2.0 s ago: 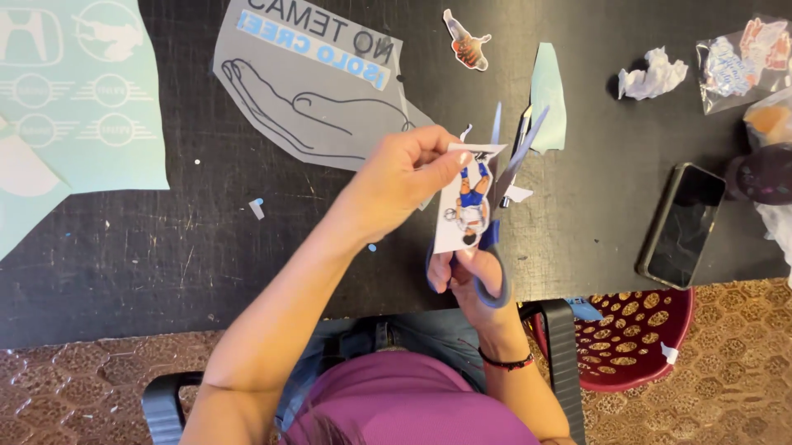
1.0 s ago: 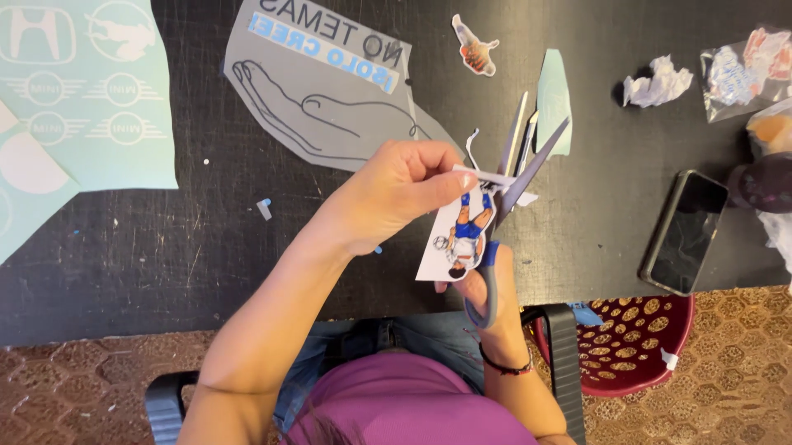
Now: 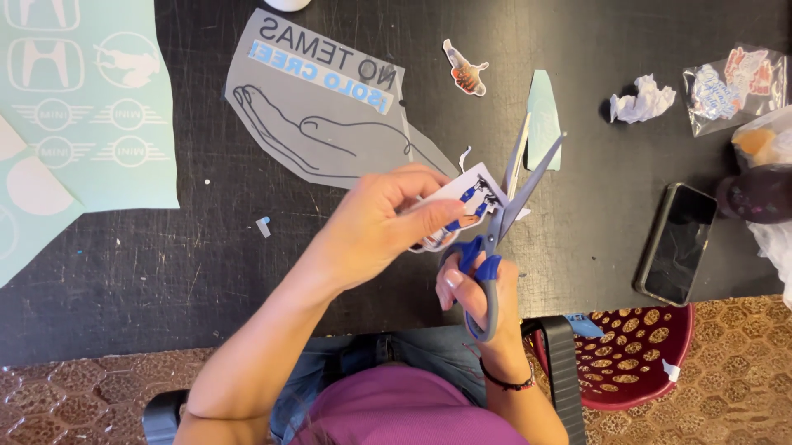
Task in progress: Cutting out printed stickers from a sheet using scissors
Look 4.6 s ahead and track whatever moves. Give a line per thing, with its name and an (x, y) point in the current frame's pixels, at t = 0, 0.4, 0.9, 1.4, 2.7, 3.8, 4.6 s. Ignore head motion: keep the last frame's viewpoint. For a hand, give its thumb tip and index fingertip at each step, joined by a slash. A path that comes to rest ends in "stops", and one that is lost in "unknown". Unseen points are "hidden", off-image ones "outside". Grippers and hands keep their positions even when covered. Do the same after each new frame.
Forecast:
blue and grey scissors: (493, 235) (490, 237) (486, 239) (487, 238) (489, 237) (455, 225) (540, 213)
soccer player sticker with blue shorts: (460, 210) (449, 195) (444, 194) (443, 194) (463, 170) (427, 169) (465, 176)
left hand: (462, 206)/(451, 223) (456, 180)/(446, 187) (457, 177)/(440, 189) (456, 177)/(439, 189) (477, 201)/(480, 223) (441, 192)/(439, 225) (450, 218)/(439, 236)
right hand: (447, 270)/(447, 293) (442, 282)/(454, 310) (441, 282)/(455, 311) (438, 277)/(460, 316) (444, 265)/(432, 283) (421, 236)/(428, 270) (479, 209)/(482, 223)

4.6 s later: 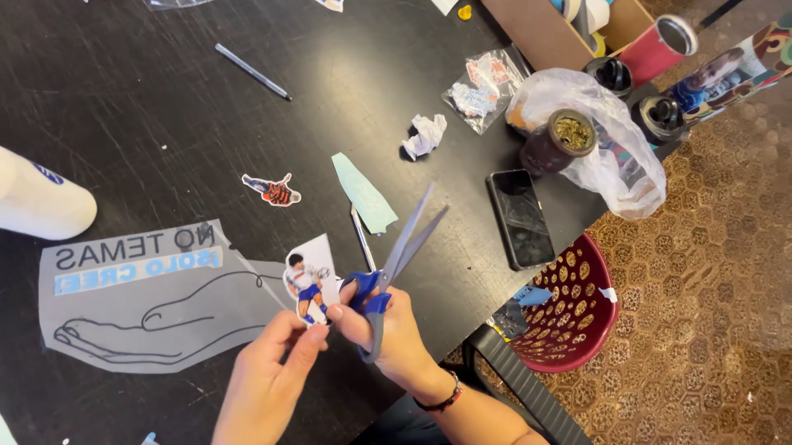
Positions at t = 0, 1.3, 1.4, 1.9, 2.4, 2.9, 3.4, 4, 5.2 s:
blue and grey scissors: (382, 281) (329, 326) (317, 332) (326, 322) (335, 333) (328, 334) (336, 329) (339, 327) (345, 336)
soccer player sticker with blue shorts: (309, 284) (238, 250) (241, 250) (262, 262) (268, 279) (273, 272) (275, 264) (273, 267) (287, 300)
left hand: (315, 330)/(318, 348) (250, 308)/(272, 319) (256, 309)/(278, 320) (268, 322)/(281, 346) (249, 333)/(259, 358) (259, 328)/(271, 350) (268, 324)/(277, 346) (265, 332)/(285, 351) (281, 323)/(292, 346)
right hand: (329, 311)/(342, 318) (315, 382)/(323, 388) (301, 392)/(313, 390) (301, 383)/(321, 390) (328, 401)/(342, 392) (311, 404)/(339, 404) (310, 393)/(337, 395) (306, 381)/(333, 395) (306, 389)/(303, 378)

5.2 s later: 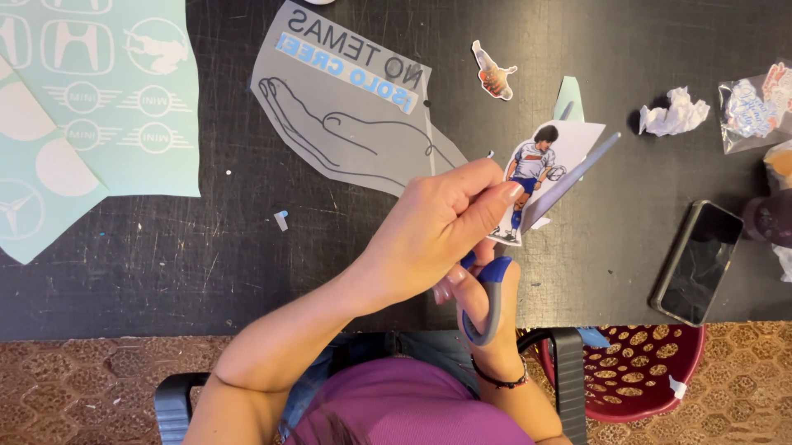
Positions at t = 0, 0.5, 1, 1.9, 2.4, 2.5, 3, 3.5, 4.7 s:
blue and grey scissors: (510, 247) (512, 253) (518, 254) (458, 275) (522, 241) (523, 239) (527, 239) (521, 258) (530, 244)
soccer player sticker with blue shorts: (532, 179) (536, 186) (542, 191) (470, 188) (517, 205) (517, 206) (519, 210) (513, 223) (531, 232)
left hand: (513, 195)/(498, 222) (516, 201)/(497, 233) (521, 203)/(485, 235) (461, 167)/(459, 182) (510, 188)/(490, 215) (510, 191)/(490, 217) (512, 192)/(486, 223) (512, 202)/(479, 234) (514, 196)/(490, 230)
right hand: (449, 266)/(442, 255) (447, 272)/(456, 288) (460, 276)/(484, 292) (427, 282)/(441, 297) (458, 285)/(472, 256) (453, 283)/(471, 256) (454, 281)/(486, 264) (465, 302)/(481, 320) (452, 284)/(457, 274)

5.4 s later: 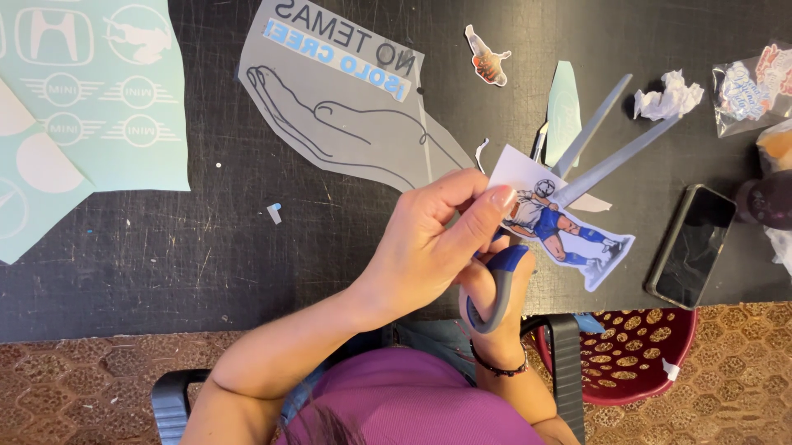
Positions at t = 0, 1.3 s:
blue and grey scissors: (538, 222) (514, 213)
soccer player sticker with blue shorts: (548, 219) (496, 192)
left hand: (504, 195)/(483, 234) (487, 192)/(488, 224)
right hand: (456, 269)/(471, 279) (442, 260)/(451, 243)

